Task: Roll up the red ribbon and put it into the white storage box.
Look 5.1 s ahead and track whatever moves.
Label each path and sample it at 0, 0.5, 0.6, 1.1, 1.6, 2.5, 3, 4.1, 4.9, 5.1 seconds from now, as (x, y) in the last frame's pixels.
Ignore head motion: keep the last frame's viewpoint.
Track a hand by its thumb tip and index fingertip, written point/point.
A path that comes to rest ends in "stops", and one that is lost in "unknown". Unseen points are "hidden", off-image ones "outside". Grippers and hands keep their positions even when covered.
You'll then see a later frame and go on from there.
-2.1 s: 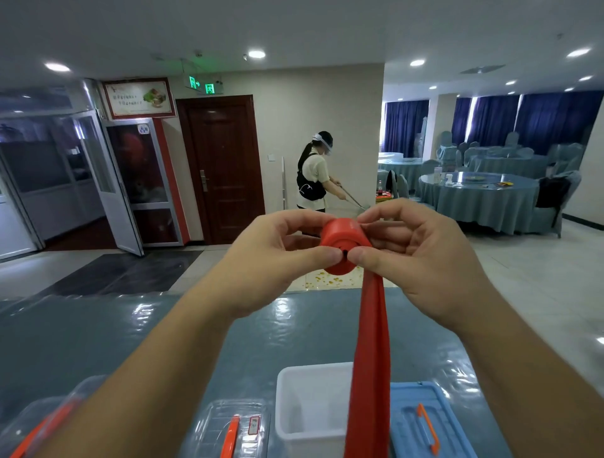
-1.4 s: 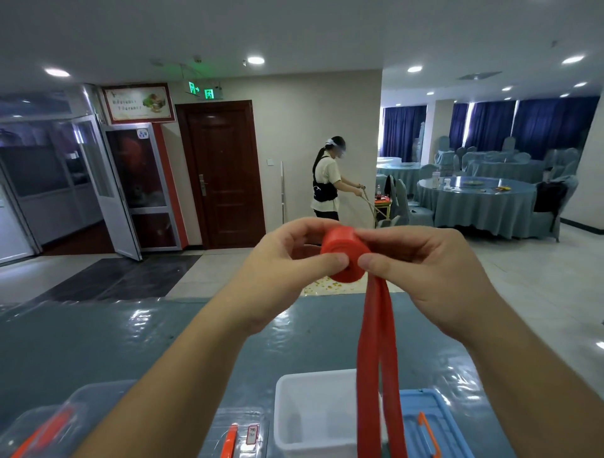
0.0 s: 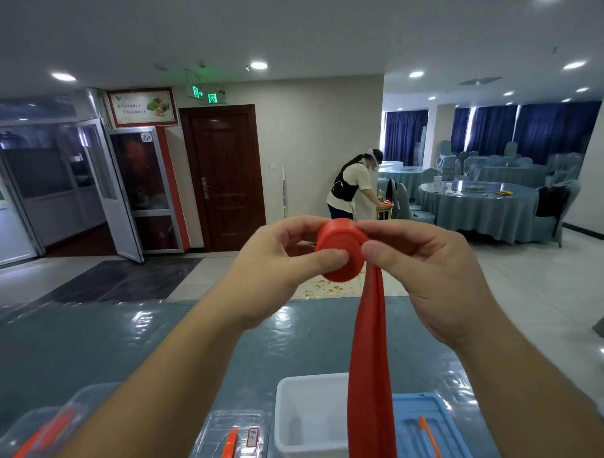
red ribbon: (342, 249) (340, 243) (340, 244) (336, 253) (335, 251) (335, 223) (337, 240) (346, 254) (352, 274) (356, 281)
left hand: (341, 257)/(342, 229) (342, 249)/(339, 223) (340, 250)/(339, 224) (336, 264)/(334, 230) (335, 263)/(331, 227) (332, 228)/(332, 213) (337, 249)/(335, 217) (344, 268)/(336, 239) (358, 292)/(341, 258) (357, 294)/(344, 258)
right hand: (370, 252)/(361, 225) (368, 244)/(361, 215) (367, 243)/(360, 218) (357, 256)/(353, 227) (359, 251)/(351, 220) (369, 240)/(365, 201) (366, 243)/(361, 207) (380, 262)/(374, 227) (391, 278)/(384, 244) (395, 275)/(385, 249)

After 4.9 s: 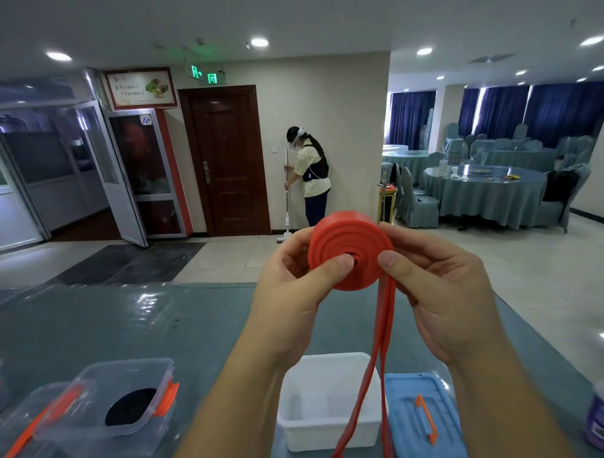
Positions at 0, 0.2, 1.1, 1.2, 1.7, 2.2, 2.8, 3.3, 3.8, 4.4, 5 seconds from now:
red ribbon: (349, 250) (353, 258) (354, 249) (356, 253) (355, 259) (355, 249) (359, 269) (361, 272) (362, 246) (365, 264) (361, 254)
left hand: (355, 269)/(338, 236) (354, 271)/(341, 235) (350, 263)/(338, 233) (349, 268)/(339, 235) (344, 263)/(338, 233) (349, 255)/(344, 230) (361, 280)/(347, 244) (357, 280)/(349, 247) (355, 256)/(344, 240) (359, 273)/(354, 244) (357, 266)/(349, 243)
right hand: (389, 253)/(383, 220) (392, 250)/(384, 224) (394, 250)/(388, 217) (394, 254)/(390, 220) (395, 254)/(390, 225) (397, 247)/(391, 216) (397, 261)/(393, 232) (400, 259)/(393, 233) (407, 254)/(400, 220) (413, 252)/(402, 227) (414, 251)/(400, 227)

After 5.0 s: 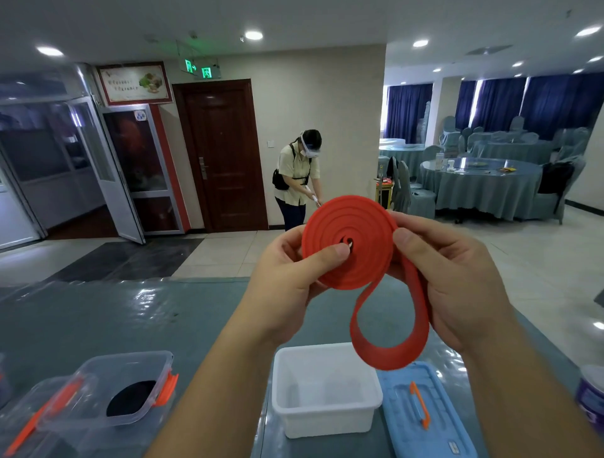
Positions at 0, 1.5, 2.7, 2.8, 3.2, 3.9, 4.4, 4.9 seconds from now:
red ribbon: (348, 243) (361, 276) (388, 270) (387, 274) (390, 298) (348, 354) (326, 370) (324, 390)
left hand: (344, 254)/(338, 233) (353, 282)/(343, 254) (393, 276)/(368, 261) (389, 279)/(371, 266) (390, 302)/(379, 296) (339, 360)/(335, 355) (317, 364)/(312, 364) (317, 385)/(312, 393)
right hand: (398, 238)/(385, 215) (410, 258)/(394, 241) (450, 257)/(437, 254) (445, 269)/(427, 258) (421, 304)/(421, 285) (366, 356)/(365, 341) (339, 370)/(335, 359) (337, 386)/(331, 380)

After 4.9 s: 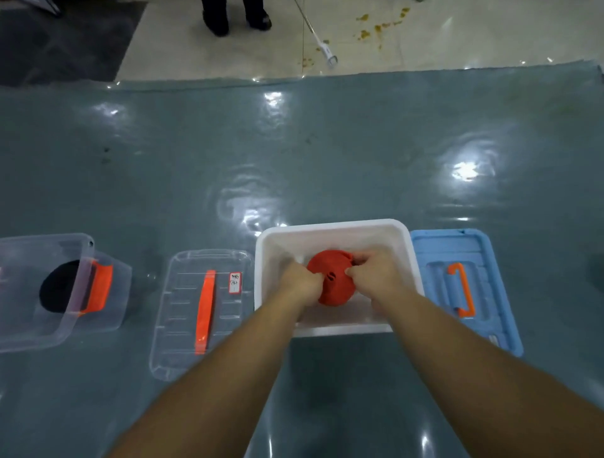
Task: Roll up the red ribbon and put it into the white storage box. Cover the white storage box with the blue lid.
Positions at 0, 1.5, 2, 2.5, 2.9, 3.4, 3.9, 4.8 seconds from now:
blue lid with orange handle: (463, 291) (463, 291) (463, 291) (465, 295) (479, 309) (409, 258) (341, 274) (340, 275)
left hand: (323, 273)/(315, 279) (385, 311)/(383, 282) (413, 373)/(412, 348) (410, 375)/(401, 348) (419, 388)/(415, 364) (324, 337)/(327, 331) (250, 302)/(243, 301) (267, 316)/(263, 288)
right hand: (352, 273)/(343, 262) (421, 290)/(413, 275) (480, 337)/(481, 327) (470, 309)/(473, 313) (502, 326)/(499, 332) (451, 275)/(449, 283) (378, 273)/(371, 277) (348, 325)/(362, 285)

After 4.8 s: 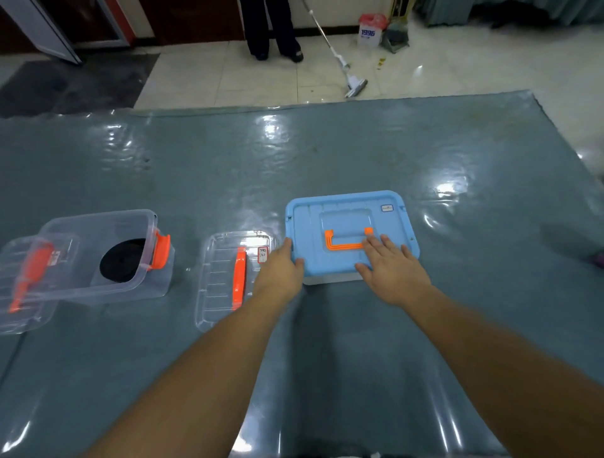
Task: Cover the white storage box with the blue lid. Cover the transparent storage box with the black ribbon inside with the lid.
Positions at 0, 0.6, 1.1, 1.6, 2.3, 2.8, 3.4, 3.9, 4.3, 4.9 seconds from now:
larger clear lid with orange handle: (237, 279) (237, 279) (237, 279) (237, 279) (237, 279) (237, 279) (235, 287) (207, 292) (135, 252) (83, 253)
left hand: (299, 258)/(293, 243) (263, 331)/(255, 309) (177, 408)/(170, 384) (96, 386)/(100, 365) (92, 369)/(103, 351) (141, 335)/(151, 320) (143, 337)/(151, 330) (95, 340)/(113, 326) (35, 311)/(50, 300) (7, 260)/(21, 260)
right hand: (360, 261)/(368, 237) (300, 333)/(304, 306) (240, 393)/(245, 369) (175, 371)/(185, 347) (171, 363)/(185, 350) (225, 292)/(237, 289) (232, 290)/(243, 283) (197, 299)/(211, 292) (121, 257)/(138, 245) (85, 256)/(87, 244)

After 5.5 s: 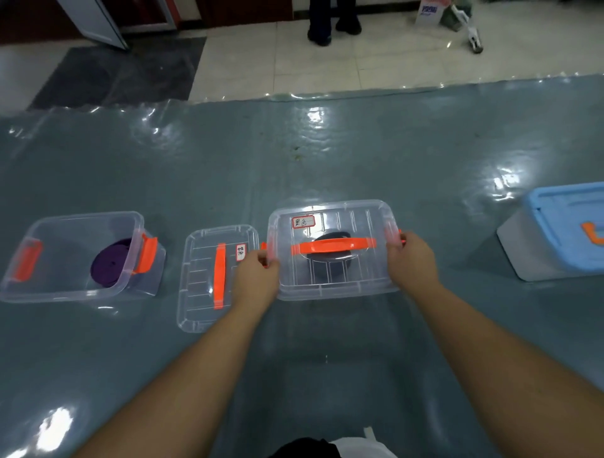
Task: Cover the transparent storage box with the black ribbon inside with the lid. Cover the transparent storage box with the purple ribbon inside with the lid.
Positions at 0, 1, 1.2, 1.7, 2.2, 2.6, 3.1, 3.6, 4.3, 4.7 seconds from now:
left hand: (274, 258)/(274, 258) (278, 255)/(283, 244) (277, 252)/(281, 242) (292, 284)/(277, 257) (260, 370)/(251, 342) (189, 446)/(172, 417) outside/(49, 434) (10, 452)/(16, 422) (71, 370)/(77, 346) (103, 351)/(107, 322)
right hand: (392, 240)/(395, 245) (393, 243)/(395, 240) (396, 244)/(393, 245) (383, 284)/(392, 268) (317, 379)/(319, 345) (258, 423)/(269, 396) (135, 421)/(155, 391) (114, 423)/(142, 390) (176, 336)/(194, 323) (206, 288)/(223, 285)

